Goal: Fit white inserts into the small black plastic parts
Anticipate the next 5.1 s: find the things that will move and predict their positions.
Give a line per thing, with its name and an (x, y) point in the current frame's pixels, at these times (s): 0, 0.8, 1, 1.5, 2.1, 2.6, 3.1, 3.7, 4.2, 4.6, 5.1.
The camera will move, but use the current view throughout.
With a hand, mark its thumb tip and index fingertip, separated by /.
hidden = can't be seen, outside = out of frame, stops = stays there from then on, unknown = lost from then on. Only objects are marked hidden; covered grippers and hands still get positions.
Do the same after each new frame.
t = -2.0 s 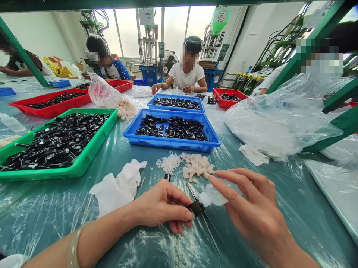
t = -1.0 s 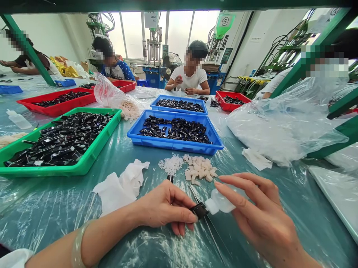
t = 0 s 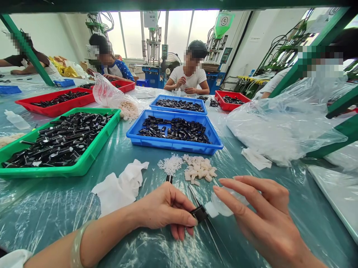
translucent squeeze bottle: (223, 203) (222, 201) (221, 200) (222, 203) (223, 205) (222, 197) (235, 174) stops
small black plastic part: (199, 214) (200, 215) (201, 217) (201, 218) (201, 218) (200, 214) (186, 180) (181, 174) (187, 187) (192, 201) (194, 201)
left hand: (200, 223)/(201, 224) (203, 224)/(200, 231) (203, 225)/(200, 232) (202, 226)/(201, 231) (201, 227)/(201, 232) (201, 223)/(203, 226) (193, 191)/(193, 187) (190, 183)/(189, 181) (194, 193)/(194, 190) (196, 207)/(199, 199) (197, 212)/(201, 206)
right hand: (234, 196)/(217, 193) (235, 195)/(216, 190) (237, 192)/(215, 187) (238, 193)/(215, 189) (241, 194)/(218, 192) (236, 191)/(217, 183) (224, 175)/(227, 173) (202, 188)/(196, 183) (199, 186)/(193, 186) (198, 188)/(194, 192) (213, 196)/(213, 197)

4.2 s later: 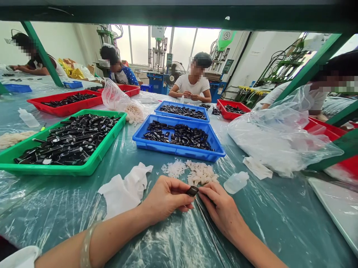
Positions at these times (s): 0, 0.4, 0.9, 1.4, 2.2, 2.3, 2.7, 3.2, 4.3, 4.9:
small black plastic part: (192, 191) (197, 205) (199, 206) (199, 211) (197, 210) (197, 209) (193, 196) (168, 162) (192, 207) (193, 215)
off-white insert: hidden hidden (212, 198) (205, 207) (202, 205) (201, 205) (185, 180) (170, 156) hidden hidden
small translucent white insert: hidden hidden hidden hidden hidden hidden hidden hidden (199, 206) (200, 215)
left hand: (200, 197)/(199, 195) (201, 212)/(204, 204) (202, 217)/(205, 211) (203, 220)/(206, 220) (200, 220)/(204, 223) (199, 218)/(203, 222) (195, 206)/(199, 204) (175, 170)/(174, 167) (192, 215)/(200, 214) (192, 224)/(199, 222)
right hand: (202, 192)/(197, 192) (202, 194)/(198, 198) (218, 201)/(217, 203) (212, 211)/(205, 211) (207, 213)/(196, 208) (205, 214)/(195, 207) (202, 213)/(198, 192) (185, 191)/(182, 196) (202, 201)/(205, 210) (201, 209)/(197, 210)

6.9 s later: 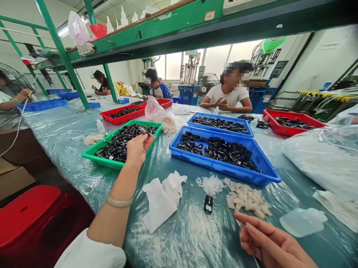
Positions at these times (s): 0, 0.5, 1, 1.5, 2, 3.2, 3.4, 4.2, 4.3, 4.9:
translucent squeeze bottle: (302, 222) (302, 222) (302, 222) (302, 222) (302, 222) (297, 224) (286, 231) (279, 237) stops
small black plastic part: (208, 204) (208, 204) (213, 204) (246, 234) (248, 241) (246, 238) (247, 240) (250, 247) (249, 247) (252, 248)
left hand: (146, 129)/(148, 129) (205, 182)/(205, 177) (212, 207)/(207, 208) (258, 254)/(249, 248) (257, 259)/(250, 255) (256, 247)/(255, 251) (256, 248)/(257, 253) (258, 254)/(258, 265) (257, 253)/(257, 264) (261, 256)/(259, 264)
right hand: (246, 223)/(233, 214) (245, 221)/(234, 214) (241, 223)/(236, 221) (251, 220)/(239, 216) (254, 225)/(245, 230) (298, 225)/(283, 201) (304, 234)/(273, 205) (304, 233)/(267, 215) (302, 232)/(267, 216) (303, 231)/(269, 219)

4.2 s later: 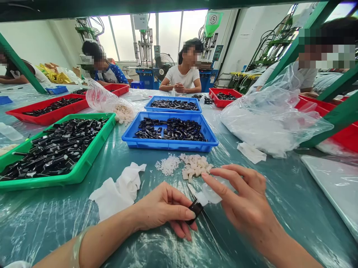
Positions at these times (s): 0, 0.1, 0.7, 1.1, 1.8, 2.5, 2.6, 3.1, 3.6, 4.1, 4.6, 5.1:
translucent squeeze bottle: (213, 193) (212, 193) (212, 195) (212, 197) (216, 197) (216, 198) (216, 198) (215, 197) (214, 196) (215, 198) stops
right hand: (226, 183)/(204, 178) (226, 182)/(204, 179) (226, 182)/(204, 182) (227, 182)/(206, 182) (225, 185)/(206, 185) (226, 188)/(207, 188) (225, 190)/(207, 188) (224, 188)/(206, 186) (228, 184)/(206, 183) (229, 184)/(208, 185) stops

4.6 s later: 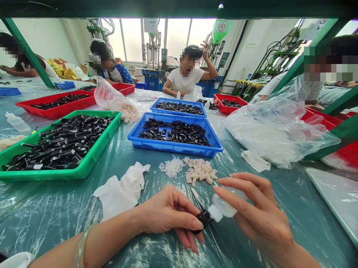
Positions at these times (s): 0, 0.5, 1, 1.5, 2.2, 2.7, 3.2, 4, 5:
translucent squeeze bottle: (225, 205) (225, 204) (225, 204) (226, 206) (231, 180) (235, 177) stops
small black plastic part: (204, 219) (205, 219) (204, 219) (205, 220) (198, 221) (197, 221) (197, 218) (195, 197) (200, 205)
left hand: (205, 227)/(207, 234) (207, 226)/(208, 233) (205, 227)/(208, 232) (206, 227)/(208, 234) (206, 236)/(209, 220) (205, 232)/(210, 218) (206, 231)/(210, 217) (205, 211)/(203, 205) (208, 216)/(207, 213)
right hand: (236, 191)/(215, 193) (238, 191)/(215, 191) (236, 191)/(214, 191) (237, 191)/(216, 193) (219, 185)/(220, 176) (224, 180)/(226, 175) (225, 180)/(229, 166) (211, 180)/(204, 181) (210, 201)/(207, 200)

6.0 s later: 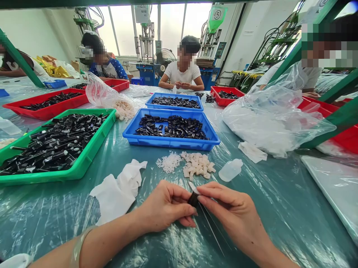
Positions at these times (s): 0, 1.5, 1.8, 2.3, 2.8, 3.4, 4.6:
small black plastic part: (194, 199) (188, 188) (168, 164) (170, 170) (184, 189) (196, 200) (195, 201)
off-white insert: (195, 190) (190, 181) (168, 154) (171, 160) (186, 178) hidden hidden
small translucent white insert: hidden hidden hidden hidden (196, 185) (197, 192) (197, 194)
left hand: (201, 211)/(201, 213) (192, 196)/(194, 196) (172, 164)/(174, 168) (168, 158)/(178, 170) (190, 187)/(191, 195) (201, 206)/(202, 211) (199, 207)/(201, 210)
right hand: (200, 197)/(195, 193) (196, 199)/(191, 183) (188, 184)/(179, 185) (168, 173)/(172, 171) (199, 181)/(197, 186) (203, 194)/(199, 194) (202, 201)/(195, 193)

